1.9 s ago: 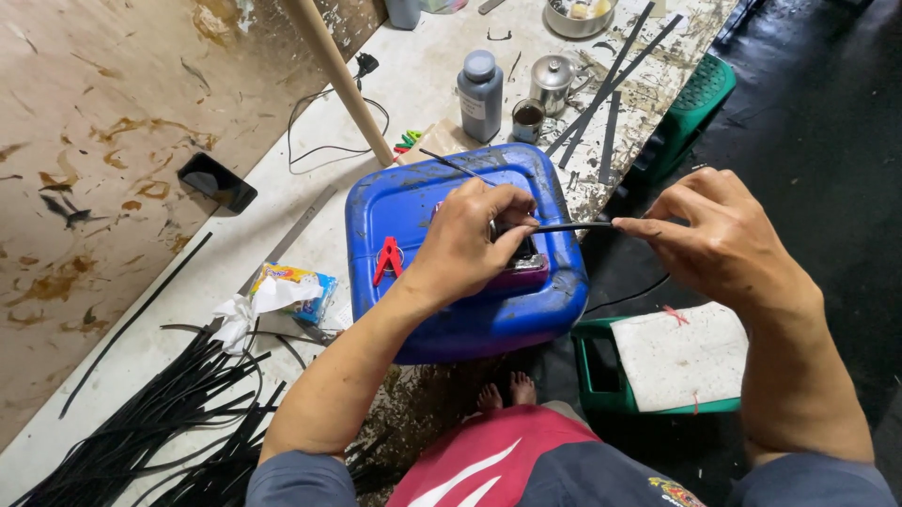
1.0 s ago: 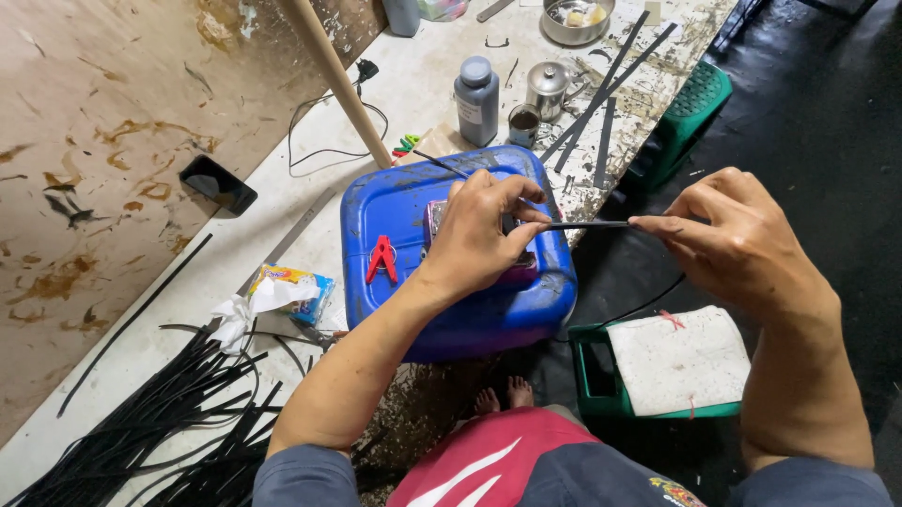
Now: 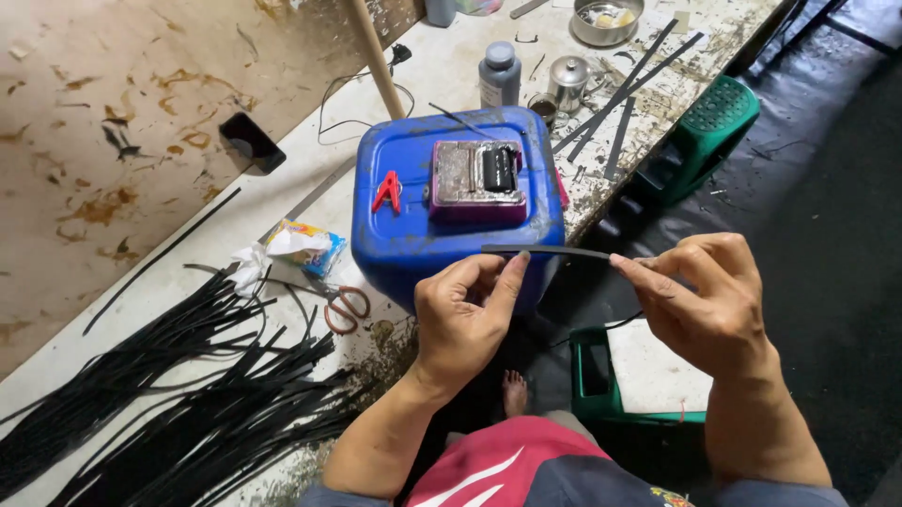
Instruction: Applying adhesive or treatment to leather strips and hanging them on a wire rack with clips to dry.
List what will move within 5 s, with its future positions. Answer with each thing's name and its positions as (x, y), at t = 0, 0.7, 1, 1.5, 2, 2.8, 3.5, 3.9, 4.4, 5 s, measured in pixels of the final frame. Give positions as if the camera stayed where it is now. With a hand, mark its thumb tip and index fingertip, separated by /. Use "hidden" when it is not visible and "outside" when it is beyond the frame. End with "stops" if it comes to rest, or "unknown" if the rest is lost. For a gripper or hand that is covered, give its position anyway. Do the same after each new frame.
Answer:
black leather strip: (603, 255) outside outside outside outside outside outside outside outside outside
left hand: (523, 262)/(512, 283) (438, 498)/outside outside outside outside outside outside outside outside outside
right hand: (635, 259)/(614, 261) (531, 480)/(520, 465) (506, 465)/(485, 448) outside outside outside outside outside outside outside

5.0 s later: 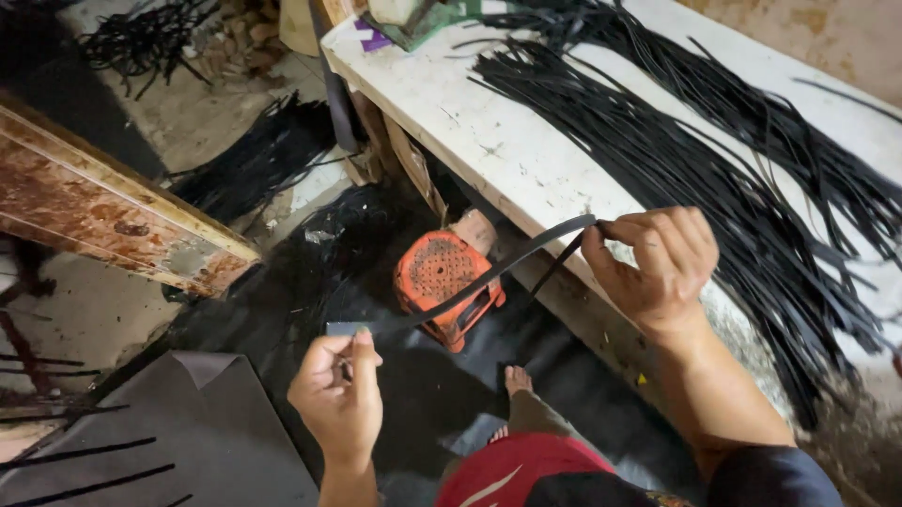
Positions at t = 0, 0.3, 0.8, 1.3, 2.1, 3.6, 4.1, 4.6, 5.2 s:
black leather strip: (575, 224) (551, 107) outside outside outside outside outside outside outside
left hand: (359, 333)/(371, 353) (351, 270)/(366, 290) (322, 148)/(338, 166) (264, 62)/(287, 75) outside unknown
right hand: (594, 216)/(613, 238) (565, 83)/(595, 110) outside outside outside unknown

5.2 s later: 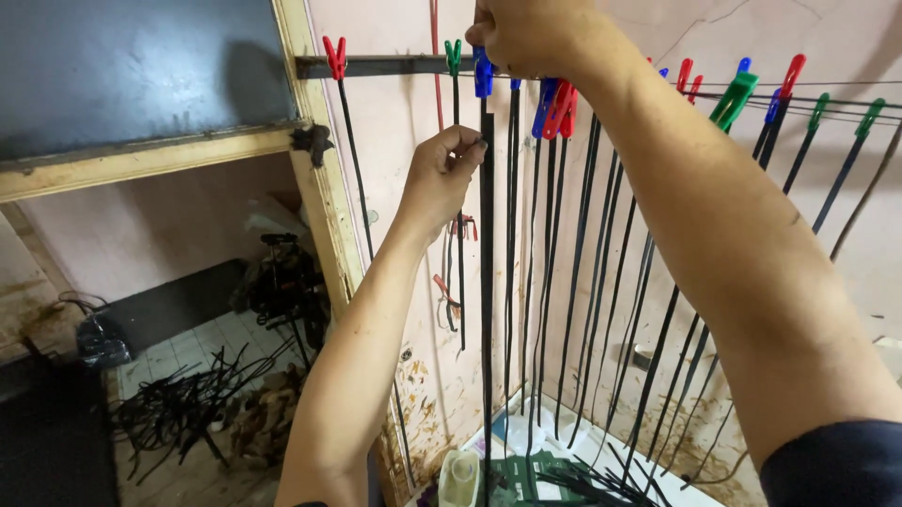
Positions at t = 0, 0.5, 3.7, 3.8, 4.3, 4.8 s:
black leather strip: (488, 303) (483, 287) (394, 248) stops
blue plastic clothespin: (483, 72) (485, 78) hidden hidden (378, 80) hidden
left hand: (481, 146)/(488, 149) (481, 132)/(487, 138) (385, 252)/(377, 242) (384, 250)/(368, 233) (434, 384)/(443, 370) (493, 480)/(499, 479)
right hand: (479, 32)/(481, 45) (480, 33)/(486, 56) (401, 70)/(377, 68) (409, 94)/(383, 91) (476, 228)/(448, 213) (559, 362)/(543, 346)

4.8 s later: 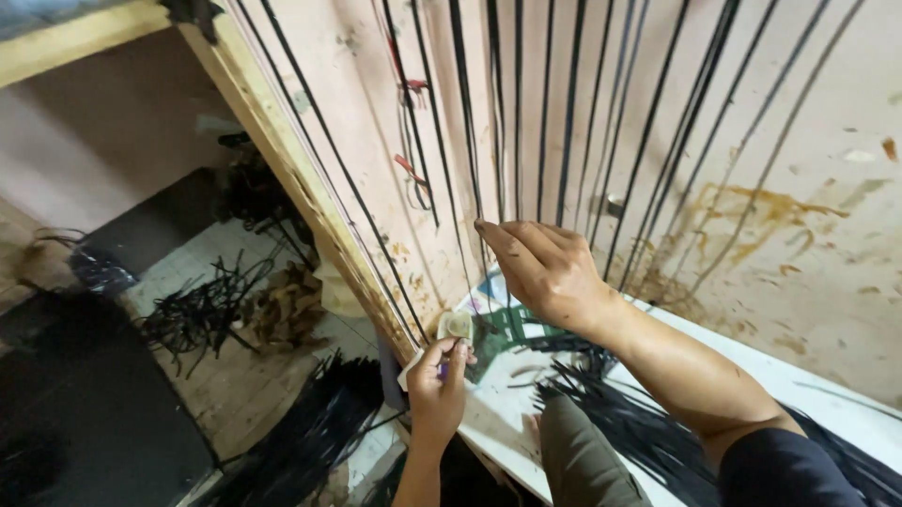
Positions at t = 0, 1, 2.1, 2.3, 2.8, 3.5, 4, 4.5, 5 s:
left hand: (462, 346)/(470, 343) (580, 437)/(580, 438) outside outside outside (762, 492)/(769, 492) (762, 490)/(769, 489) (771, 496)/(776, 494) (763, 492)/(767, 489)
right hand: (502, 239)/(483, 227) (585, 406)/(581, 403) outside outside outside outside/(729, 501) outside (742, 506)/(742, 500) (745, 502)/(746, 502)

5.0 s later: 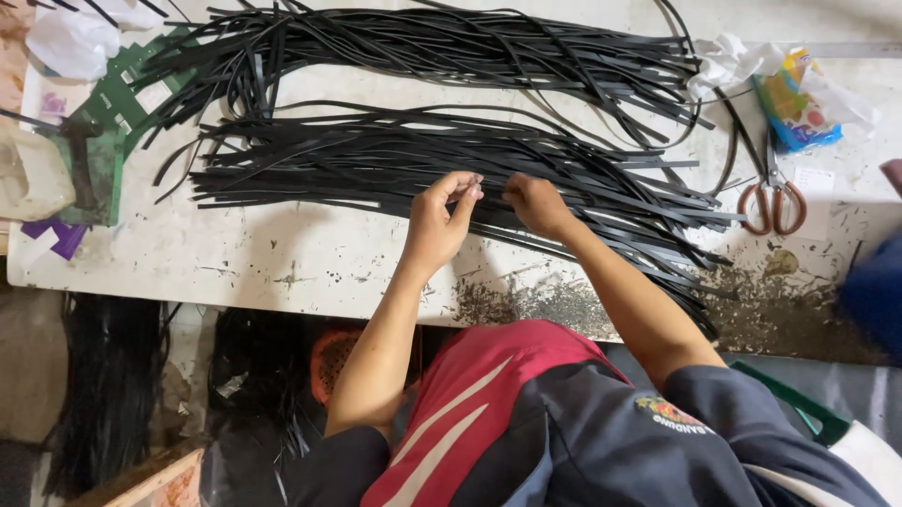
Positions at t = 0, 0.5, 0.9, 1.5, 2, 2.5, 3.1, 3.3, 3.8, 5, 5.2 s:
black leather strip: (505, 196) (551, 190) (571, 227) (701, 290) outside outside outside outside outside outside outside
left hand: (474, 188)/(481, 179) (522, 190)/(530, 178) (553, 241)/(565, 225) (699, 298)/(719, 291) outside outside outside outside outside outside outside
right hand: (505, 196)/(508, 195) (568, 205)/(566, 181) (586, 240)/(592, 221) (684, 295)/(706, 285) outside outside outside outside outside outside outside

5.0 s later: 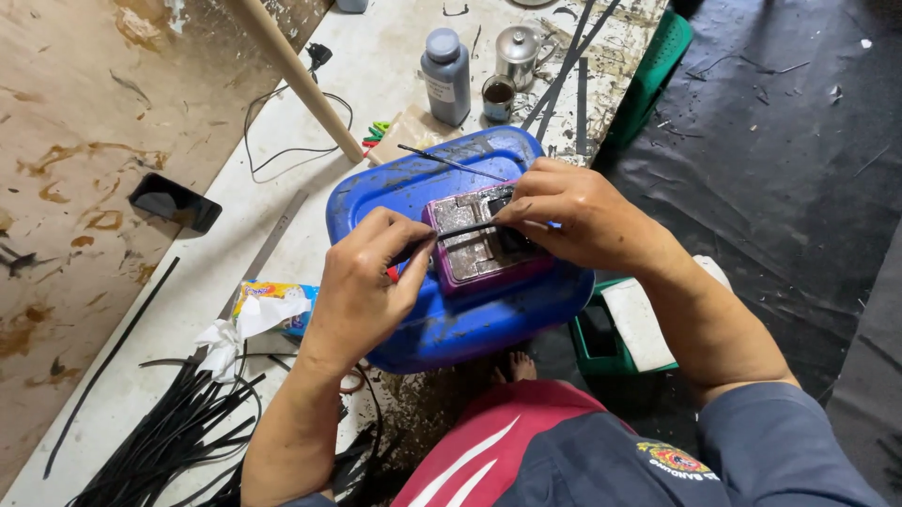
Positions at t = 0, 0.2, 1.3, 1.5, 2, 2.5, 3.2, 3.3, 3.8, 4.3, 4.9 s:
black leather strip: (454, 232) (460, 234) (492, 226) (498, 223) (503, 219) stops
left hand: (429, 241)/(438, 236) (443, 242)/(448, 237) (477, 228)/(486, 233) (476, 232)/(483, 236) (479, 231)/(490, 230) stops
right hand: (507, 216)/(502, 224) (518, 217)/(513, 228) (520, 215)/(515, 224) (543, 212)/(538, 223) (546, 208)/(540, 219) (534, 212)/(530, 222) (557, 210)/(554, 218) (538, 214)/(536, 221) (549, 211)/(545, 217) (556, 212)/(555, 217) (533, 216)/(532, 222)

